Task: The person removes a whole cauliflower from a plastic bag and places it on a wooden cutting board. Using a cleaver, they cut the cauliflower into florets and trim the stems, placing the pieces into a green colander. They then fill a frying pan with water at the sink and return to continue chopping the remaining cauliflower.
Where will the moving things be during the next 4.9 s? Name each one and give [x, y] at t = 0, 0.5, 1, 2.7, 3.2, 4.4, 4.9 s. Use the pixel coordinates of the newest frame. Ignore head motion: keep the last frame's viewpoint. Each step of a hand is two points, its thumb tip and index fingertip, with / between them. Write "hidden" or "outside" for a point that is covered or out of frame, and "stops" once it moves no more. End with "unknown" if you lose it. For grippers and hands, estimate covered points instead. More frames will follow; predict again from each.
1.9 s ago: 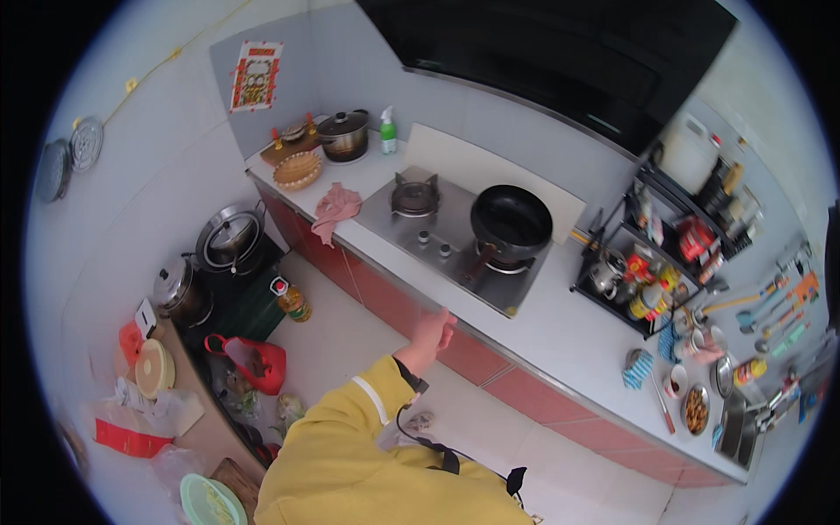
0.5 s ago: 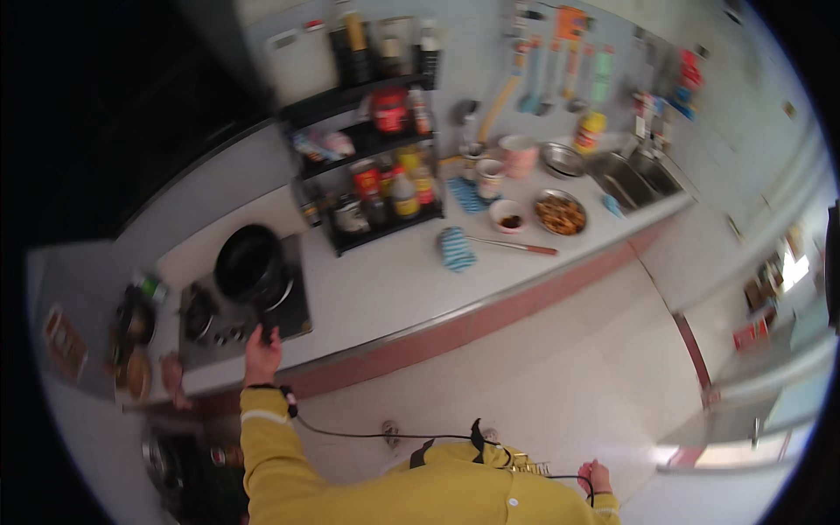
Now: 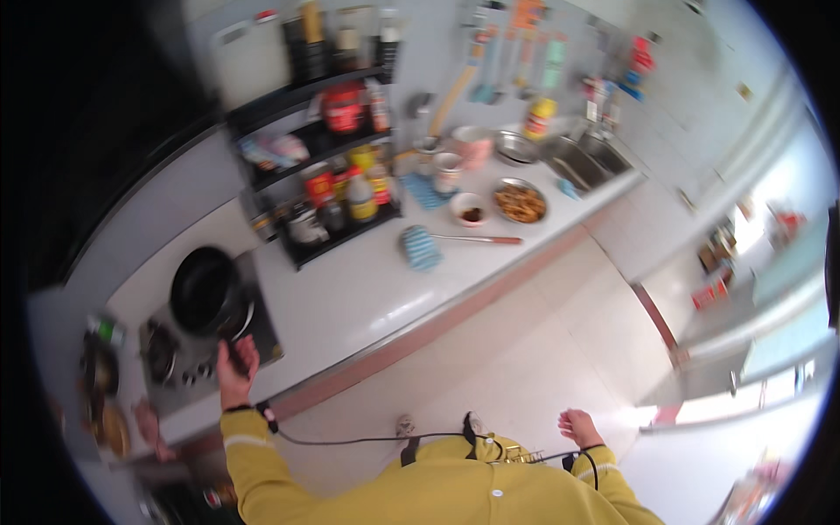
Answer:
black frying pan: [206, 291] [220, 294] [469, 224] [599, 147] stops
left hand: [221, 339]/[241, 337] [244, 320]/[244, 333] [514, 327]/[522, 321] [624, 175]/[621, 175] [626, 176]/[623, 177] [621, 182]/[620, 184] [619, 178]/[622, 185]
right hand: [568, 413]/[563, 417] [570, 460]/[564, 464] [631, 392]/[627, 395] [601, 119]/[603, 122] [589, 120]/[590, 122] stops

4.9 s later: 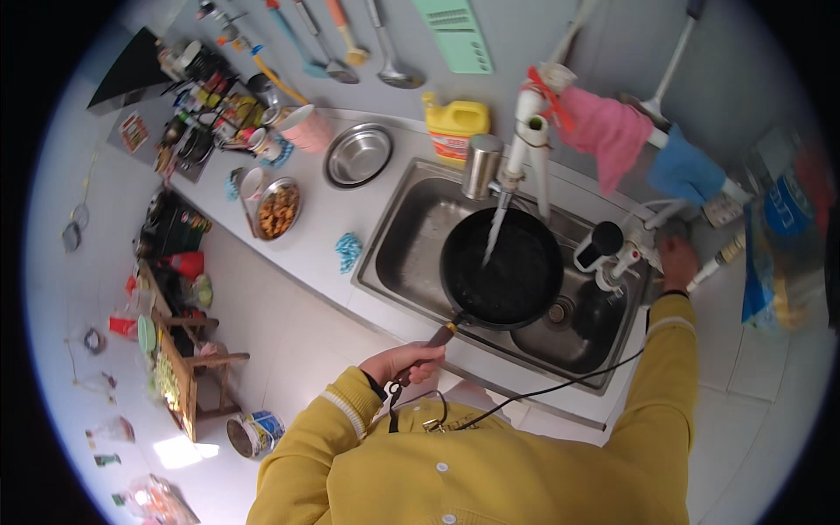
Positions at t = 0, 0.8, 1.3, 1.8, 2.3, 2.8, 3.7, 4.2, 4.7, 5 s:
left hand: [443, 350]/[438, 361] [454, 355]/[448, 364] [451, 363]/[444, 366] [448, 365]/[439, 367] [447, 363]/[436, 366] [447, 369]/[442, 368] stops

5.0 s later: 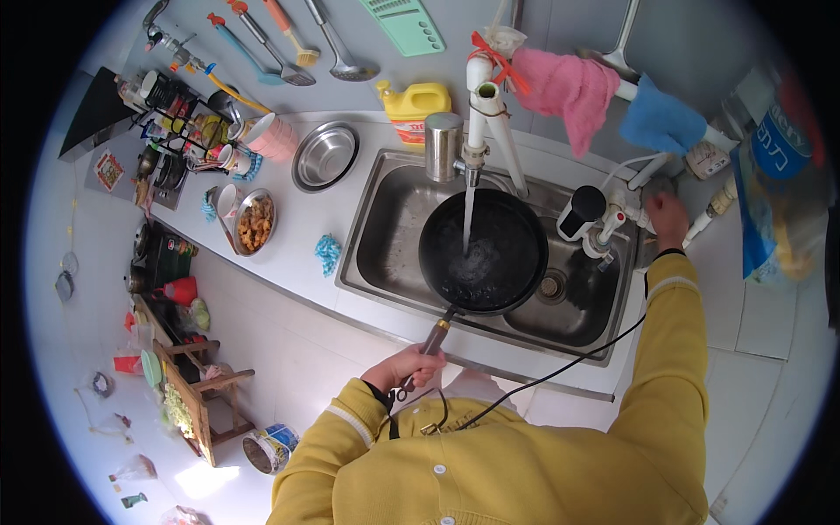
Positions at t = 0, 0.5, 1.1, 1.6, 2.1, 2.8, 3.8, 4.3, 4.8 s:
black frying pan: [483, 252] [478, 251] [478, 253] [478, 252] [477, 253] [478, 254] [368, 265] [202, 281] [144, 271]
left hand: [444, 365]/[440, 361] [446, 365]/[442, 360] [447, 366]/[443, 362] [447, 366]/[443, 362] [448, 367]/[444, 361] [453, 366]/[448, 361] [359, 384]/[363, 372] [231, 370]/[230, 363] [169, 327]/[168, 327]
right hand: [650, 198]/[658, 205] [652, 197]/[656, 195] [655, 197]/[654, 195] [655, 197]/[654, 196] [656, 196]/[658, 192] [638, 245]/[634, 249] [351, 361]/[350, 358] [222, 360]/[225, 364] [164, 326]/[169, 334]

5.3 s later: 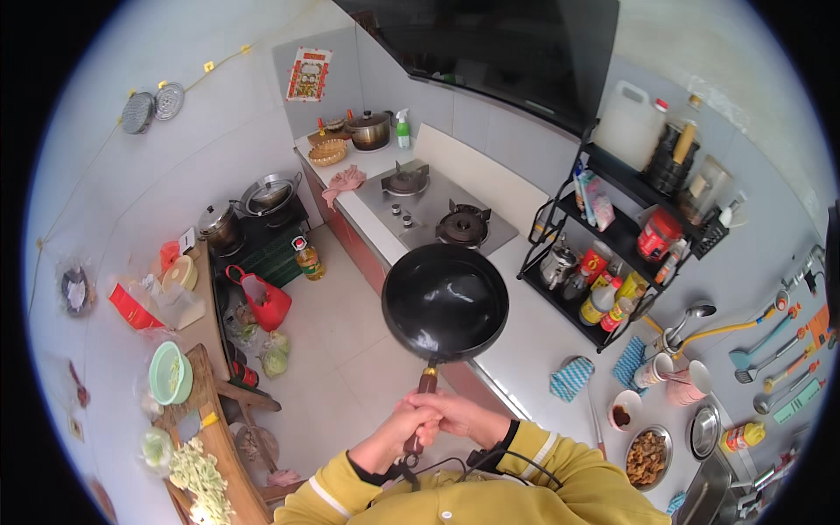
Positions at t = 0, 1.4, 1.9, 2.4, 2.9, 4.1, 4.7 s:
black frying pan: [445, 302] [466, 201] [470, 208] stops
black stove knob: [407, 220] [407, 220] [407, 220] [413, 226] [410, 233] [422, 232] hidden
left hand: [440, 411]/[433, 410] [435, 254]/[430, 253] [427, 260]/[427, 268] [409, 234]/[414, 235] [408, 239]/[405, 236] [435, 247]/[430, 245] [418, 321]/[414, 317]
right hand: [414, 396]/[406, 403] [425, 243]/[423, 249] [441, 250]/[433, 256] [434, 313]/[430, 316] [439, 319]/[434, 318] [351, 390]/[354, 387] [337, 392]/[342, 389]

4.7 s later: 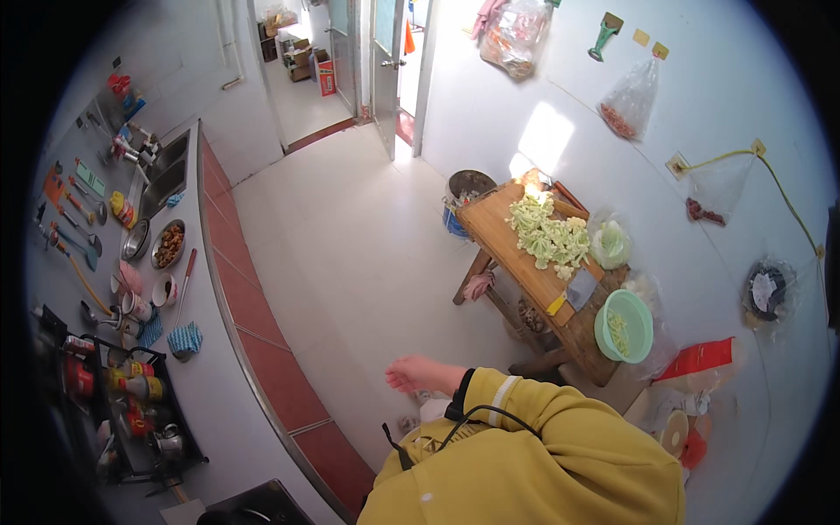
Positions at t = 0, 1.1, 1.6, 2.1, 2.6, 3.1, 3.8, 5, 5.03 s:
cleaver with yellow handle: [577, 290] [577, 290] [577, 290] [583, 291] [602, 293] [605, 298] [601, 298] [605, 289] [606, 289]
left hand: [327, 460]/[332, 465] [376, 421]/[379, 427] [545, 289]/[541, 288] [561, 274]/[560, 272] [584, 257]/[588, 252] [575, 256]/[575, 255] [568, 293]/[574, 290] [559, 297]/[563, 292] [559, 297]/[563, 294]
right hand: [388, 367]/[387, 374] [570, 307]/[573, 314] [542, 309]/[557, 307] [550, 311]/[565, 310] [581, 307]/[587, 312] [582, 319]/[580, 321] [579, 319]/[576, 323] [582, 311]/[577, 314] [582, 310]/[577, 313]

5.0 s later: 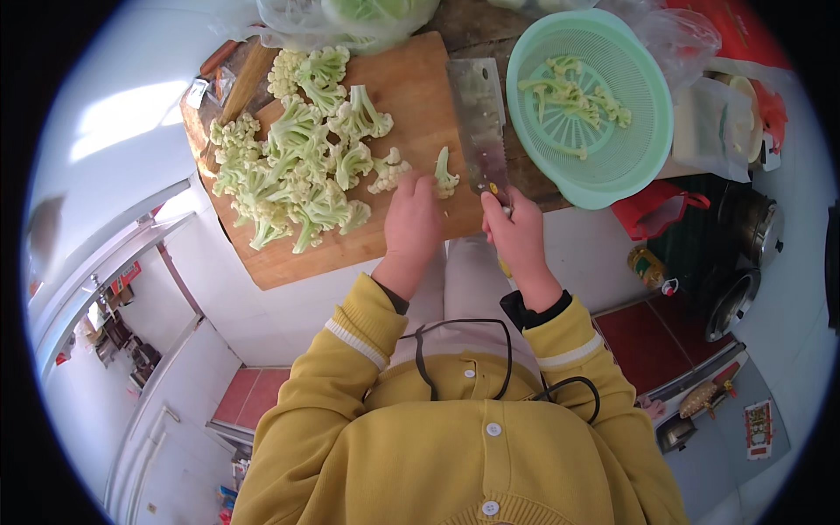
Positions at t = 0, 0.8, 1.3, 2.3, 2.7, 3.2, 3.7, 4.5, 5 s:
cleaver with yellow handle: [480, 133] [460, 123] [448, 129] [463, 128] [458, 129] [443, 131] [434, 132] [454, 128] [430, 136]
small cauliflower floret: [444, 176] [451, 179] [452, 182] [445, 186] [444, 185] [440, 188] [438, 188] [433, 190] [432, 190]
left hand: [433, 195]/[430, 180] [447, 201]/[446, 193] [445, 201]/[444, 195] [440, 202]/[432, 195] [441, 200]/[435, 194] [434, 202]/[428, 196] [440, 203]/[428, 193] [425, 197]/[423, 187] [421, 195]/[416, 191]
right hand: [486, 195]/[485, 204] [469, 183]/[468, 188] [462, 187]/[467, 185] [465, 187]/[466, 193] [462, 187]/[463, 193] [452, 188]/[452, 183] [449, 188]/[452, 182] [462, 189]/[463, 187] [454, 196]/[452, 193]

